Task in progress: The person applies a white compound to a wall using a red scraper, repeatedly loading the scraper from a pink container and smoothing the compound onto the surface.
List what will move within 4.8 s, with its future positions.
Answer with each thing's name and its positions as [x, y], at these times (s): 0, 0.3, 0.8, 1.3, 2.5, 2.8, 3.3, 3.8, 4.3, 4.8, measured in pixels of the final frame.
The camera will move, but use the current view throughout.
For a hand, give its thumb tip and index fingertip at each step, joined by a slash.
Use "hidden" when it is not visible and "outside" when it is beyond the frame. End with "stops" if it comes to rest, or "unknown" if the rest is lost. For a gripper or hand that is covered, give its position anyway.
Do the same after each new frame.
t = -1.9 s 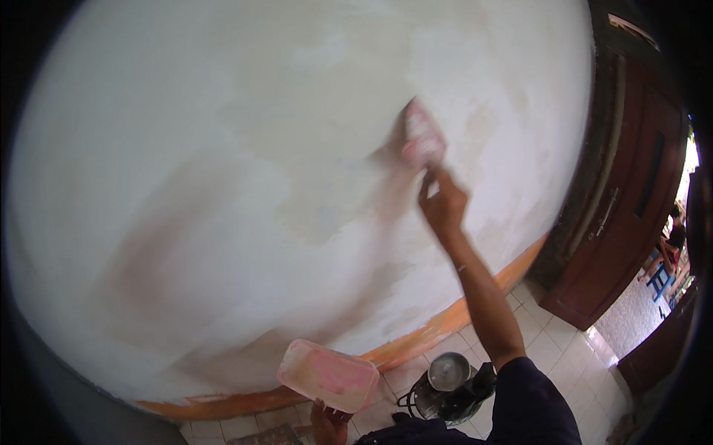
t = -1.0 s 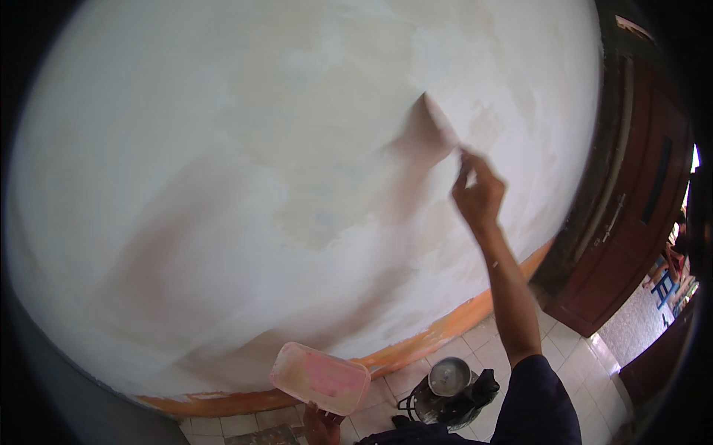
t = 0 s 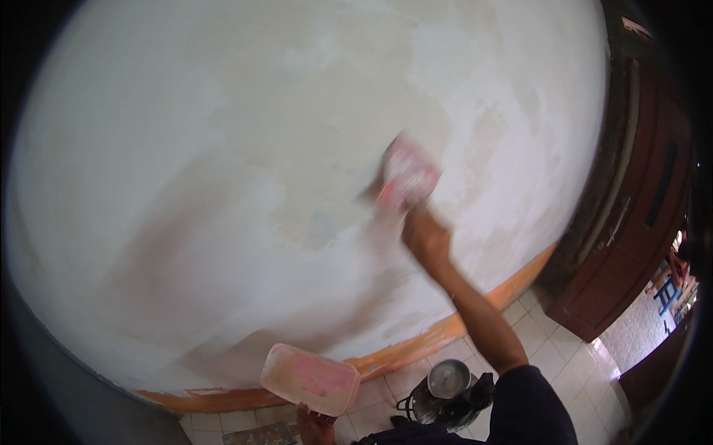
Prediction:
red plastic scraper: [408, 175] [441, 153] [426, 156] [414, 175] [353, 374] [345, 398] [346, 382] [382, 330] [398, 150] [425, 131]
pink plastic container: [310, 379] [301, 384] [303, 382] [299, 384] [341, 383] [347, 383] [351, 388] [356, 376] [341, 374] [307, 383]
left hand: [297, 402]/[308, 392] [289, 405]/[299, 394] [290, 406]/[301, 394] [290, 405]/[300, 394] [348, 411]/[336, 391] [351, 415]/[337, 396] [352, 415]/[342, 398] [340, 398]/[347, 388] [324, 397]/[336, 388] [289, 407]/[302, 394]
right hand: [414, 218]/[411, 217] [446, 210]/[442, 197] [445, 201]/[442, 190] [426, 229]/[422, 215] [384, 382]/[371, 373] [368, 404]/[359, 393] [366, 388]/[364, 375] [411, 331]/[408, 327] [407, 202]/[406, 189] [420, 193]/[420, 182]

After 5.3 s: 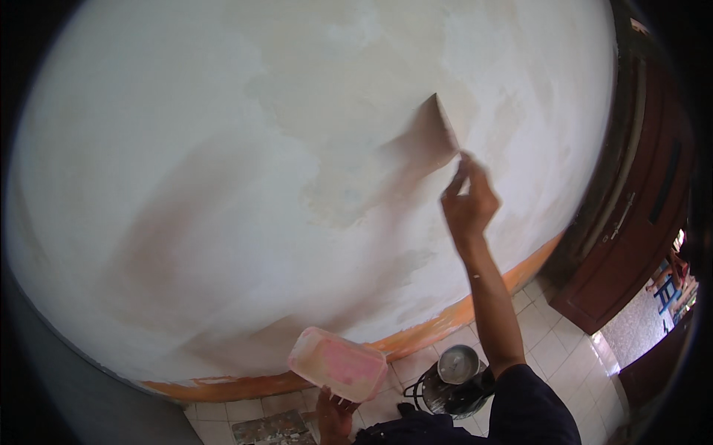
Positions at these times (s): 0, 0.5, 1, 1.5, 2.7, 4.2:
red plastic scraper: [448, 126] [442, 116] [494, 105] [460, 118] [417, 75] [464, 83]
pink plastic container: [338, 364] [331, 361] [318, 368] [315, 368] stops
left hand: [320, 386]/[331, 378] [315, 384]/[326, 375] [306, 389]/[316, 382] [303, 391]/[314, 382] stops
right hand: [457, 172]/[456, 160] [448, 172]/[448, 161] [480, 141]/[480, 133] [466, 156]/[465, 149] [425, 130]/[422, 127] [471, 132]/[467, 126]

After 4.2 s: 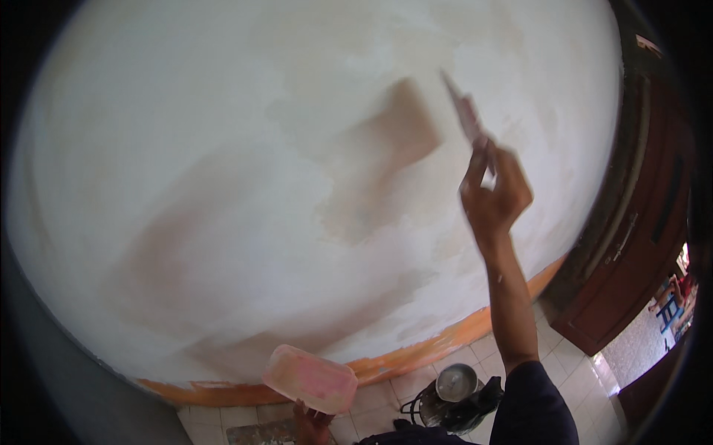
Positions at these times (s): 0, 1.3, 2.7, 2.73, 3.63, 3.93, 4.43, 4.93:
red plastic scraper: [466, 113] [440, 196] [387, 174] [415, 134] [313, 194] [402, 53] [374, 86] [258, 277]
pink plastic container: [310, 379] [305, 380] [298, 380] [297, 380] [284, 381] [280, 380] [278, 385] [276, 386]
left hand: [297, 399]/[311, 392] [288, 404]/[302, 394] [282, 399]/[294, 392] [282, 399]/[295, 392] [270, 403]/[283, 394] [266, 402]/[279, 393] [263, 407]/[278, 397] [260, 406]/[274, 398]
right hand: [470, 160]/[466, 154] [451, 238]/[448, 234] [421, 216]/[415, 211] [440, 177]/[436, 172] [340, 242]/[328, 229] [420, 109]/[418, 108] [406, 132]/[403, 141] [301, 298]/[288, 287]

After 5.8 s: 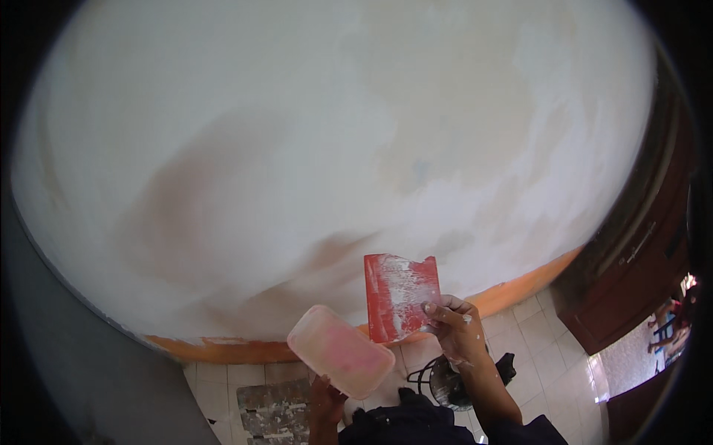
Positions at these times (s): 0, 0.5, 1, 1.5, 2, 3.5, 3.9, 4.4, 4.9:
red plastic scraper: [401, 297] [391, 350] [372, 373] [377, 364] [394, 347] [326, 167] [340, 150] [356, 155] [347, 161]
pink plastic container: [340, 352] [368, 360] [376, 366] [372, 369] [365, 366] [331, 357] [324, 358] [320, 357] [316, 356]
left hand: [324, 375]/[330, 359] [362, 386]/[354, 361] [370, 394]/[360, 370] [361, 391]/[354, 372] [343, 384]/[352, 374] [316, 381]/[323, 369] [309, 377]/[320, 371] [305, 378]/[316, 371] [303, 377]/[313, 374]
right hand: [430, 305]/[428, 302] [414, 363]/[412, 348] [393, 382]/[387, 367] [402, 362]/[400, 356] [419, 354]/[415, 344] [369, 205]/[360, 186] [362, 199]/[353, 179] [374, 203]/[364, 187] [361, 203]/[349, 197]

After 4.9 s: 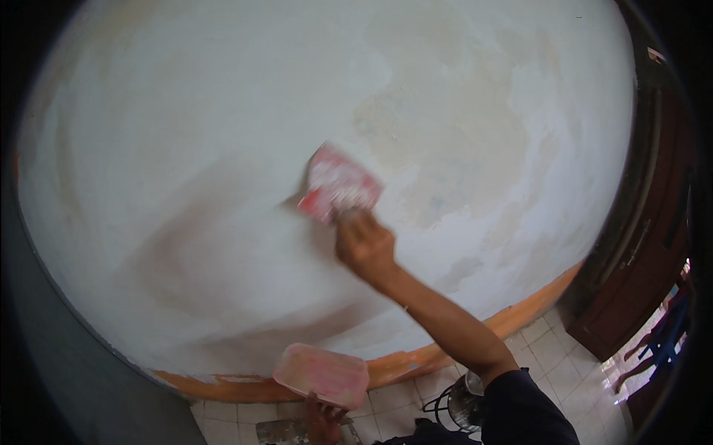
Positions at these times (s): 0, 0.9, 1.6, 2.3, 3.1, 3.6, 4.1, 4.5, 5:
red plastic scraper: [339, 186] [441, 111] [352, 177] [337, 263] [491, 122] [413, 136] [375, 139] [309, 240] [293, 264]
pink plastic container: [321, 376] [304, 383] [301, 375] [301, 379] [290, 388] [281, 393] [287, 392] [302, 384] [302, 379]
left hand: [309, 395]/[319, 393] [295, 398]/[308, 396] [290, 392]/[302, 388] [289, 394]/[301, 392] [280, 403]/[292, 402] [271, 408]/[283, 406] [281, 403]/[291, 403] [291, 399]/[303, 398] [292, 396]/[303, 394]
right hand: [352, 220]/[342, 214] [435, 153]/[433, 151] [359, 214]/[353, 210] [365, 277]/[359, 273] [480, 150]/[481, 151] [427, 178]/[425, 179] [394, 183]/[393, 179] [345, 251]/[338, 243] [336, 274]/[323, 264]

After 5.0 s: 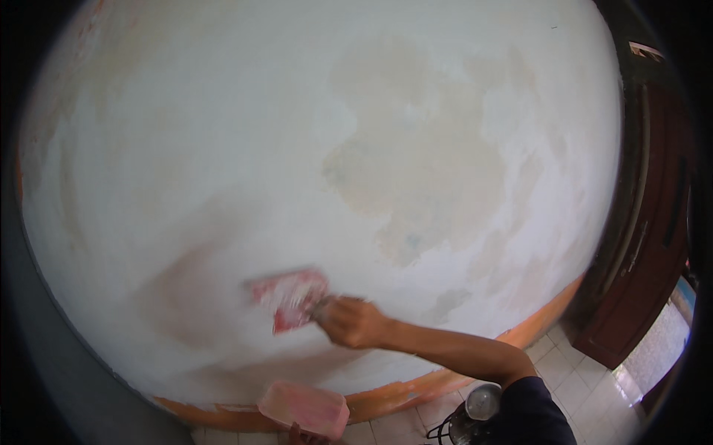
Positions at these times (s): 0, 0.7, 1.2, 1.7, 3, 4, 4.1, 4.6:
red plastic scraper: [291, 298] [315, 321] [422, 345] [415, 361] [426, 363] [450, 340] [450, 340] [499, 210]
pink plastic container: [303, 408] [321, 402] [373, 386] [393, 378] [407, 394] [425, 382] [427, 383] [430, 379]
left hand: [293, 424]/[305, 423] [303, 421]/[311, 418] [371, 412]/[360, 399] [395, 399]/[380, 383] [396, 411]/[388, 401] [408, 399]/[416, 392] stops
right hand: [334, 308]/[321, 298] [357, 340]/[347, 324] [448, 354]/[446, 348] [438, 367]/[432, 355] [445, 364]/[444, 362] [473, 340]/[469, 335] [472, 340]/[467, 336] [528, 220]/[515, 217]

